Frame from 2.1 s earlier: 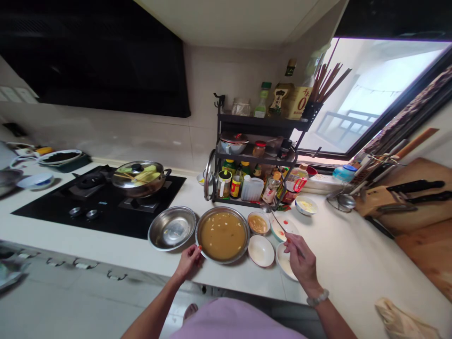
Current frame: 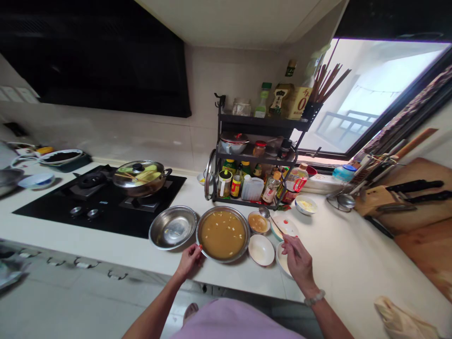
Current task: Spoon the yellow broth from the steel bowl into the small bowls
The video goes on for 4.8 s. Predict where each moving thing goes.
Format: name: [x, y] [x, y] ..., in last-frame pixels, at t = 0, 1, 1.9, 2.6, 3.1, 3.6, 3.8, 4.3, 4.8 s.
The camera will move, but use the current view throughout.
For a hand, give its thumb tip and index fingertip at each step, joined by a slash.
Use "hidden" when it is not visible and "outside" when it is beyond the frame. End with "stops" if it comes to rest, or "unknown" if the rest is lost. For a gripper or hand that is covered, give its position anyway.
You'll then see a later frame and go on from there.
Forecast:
long-handled steel spoon: [278, 229] [261, 237] [279, 230] [247, 239] [256, 238] [252, 236] [244, 234] [244, 241] [259, 238]
right hand: [286, 245]/[282, 237] [276, 237]/[273, 238] [288, 241]/[286, 235] [255, 250]/[247, 246] [268, 244]/[263, 239] [263, 245]/[256, 239] [251, 244]/[244, 240] [257, 242]/[252, 241] [271, 243]/[265, 239]

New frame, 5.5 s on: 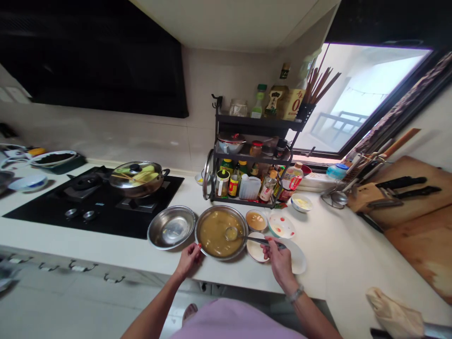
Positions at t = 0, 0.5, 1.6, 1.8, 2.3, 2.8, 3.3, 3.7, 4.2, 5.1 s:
long-handled steel spoon: [254, 240] [263, 235] [297, 235] [285, 230] [255, 237] [266, 235] [303, 235] [293, 233] [246, 236] [267, 236]
right hand: [270, 237]/[266, 237] [278, 234]/[274, 234] [304, 247]/[300, 240] [297, 244]/[292, 236] [268, 238]/[264, 237] [282, 234]/[278, 235] [318, 236]/[316, 237] [301, 246]/[296, 239] [258, 242]/[252, 239] [282, 236]/[279, 237]

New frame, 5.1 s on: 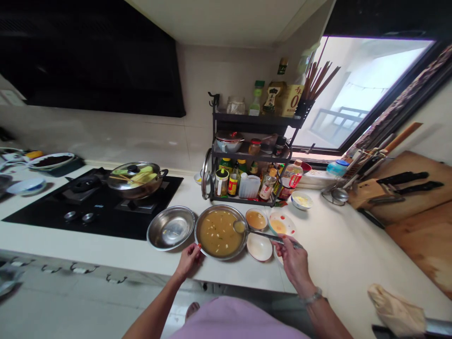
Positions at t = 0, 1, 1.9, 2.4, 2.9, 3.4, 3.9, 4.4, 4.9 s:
long-handled steel spoon: [267, 235] [292, 231] [256, 240] [262, 236] [302, 233] [302, 233] [253, 236] [241, 243] [248, 241]
right hand: [282, 235]/[280, 236] [300, 245]/[294, 237] [270, 237]/[266, 237] [277, 235]/[273, 236] [315, 234]/[313, 235] [306, 245]/[304, 239] [263, 246]/[256, 241] [252, 246]/[246, 244] [258, 248]/[252, 245]

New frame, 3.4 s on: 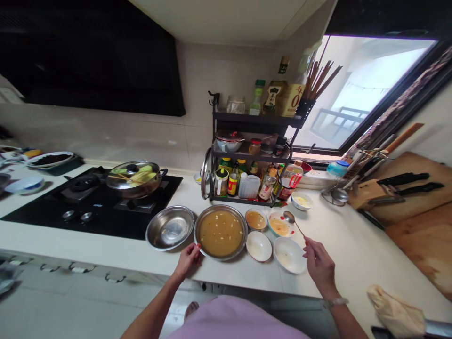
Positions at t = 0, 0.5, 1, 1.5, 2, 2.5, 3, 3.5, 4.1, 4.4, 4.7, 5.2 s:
long-handled steel spoon: [302, 234] [252, 236] [241, 243] [247, 242] [246, 239] [237, 233] [246, 242] [254, 242] [259, 239] [268, 235] [296, 233] [299, 233]
right hand: [306, 246]/[303, 240] [262, 247]/[255, 241] [252, 247]/[246, 245] [257, 249]/[251, 245] [258, 242]/[252, 239] [243, 238]/[236, 235] [256, 243]/[250, 241] [266, 241]/[261, 239] [274, 237]/[271, 238] [284, 236]/[282, 236] [311, 235]/[310, 236] [306, 247]/[301, 240]

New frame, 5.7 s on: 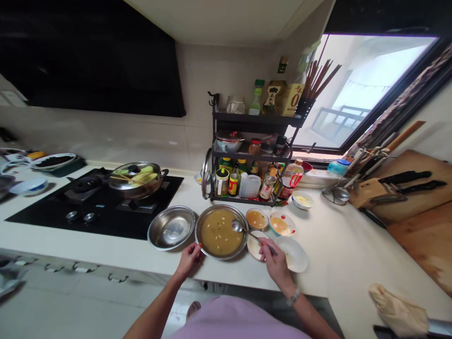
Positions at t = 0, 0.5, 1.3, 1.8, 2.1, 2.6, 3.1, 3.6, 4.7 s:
long-handled steel spoon: [253, 236] [252, 239] [266, 235] [304, 233] [305, 234] [279, 231] [254, 240] [263, 235] [307, 233]
right hand: [263, 244]/[257, 240] [264, 236]/[260, 237] [283, 235]/[279, 235] [319, 235]/[318, 237] [315, 241]/[313, 237] [295, 239]/[290, 235] [267, 240]/[263, 239] [278, 235]/[275, 235] [316, 236]/[314, 234]

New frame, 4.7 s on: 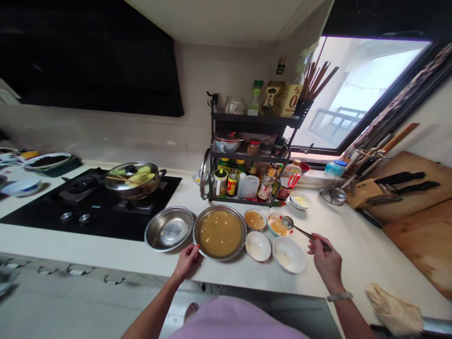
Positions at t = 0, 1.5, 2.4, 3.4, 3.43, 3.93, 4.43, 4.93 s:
long-handled steel spoon: [305, 234] [259, 235] [273, 234] [303, 232] [303, 232] [262, 235] [253, 238] [244, 241]
right hand: [314, 237]/[312, 234] [271, 235]/[269, 235] [289, 235]/[286, 236] [312, 243]/[309, 237] [311, 243]/[307, 238] [277, 242]/[272, 238] unknown

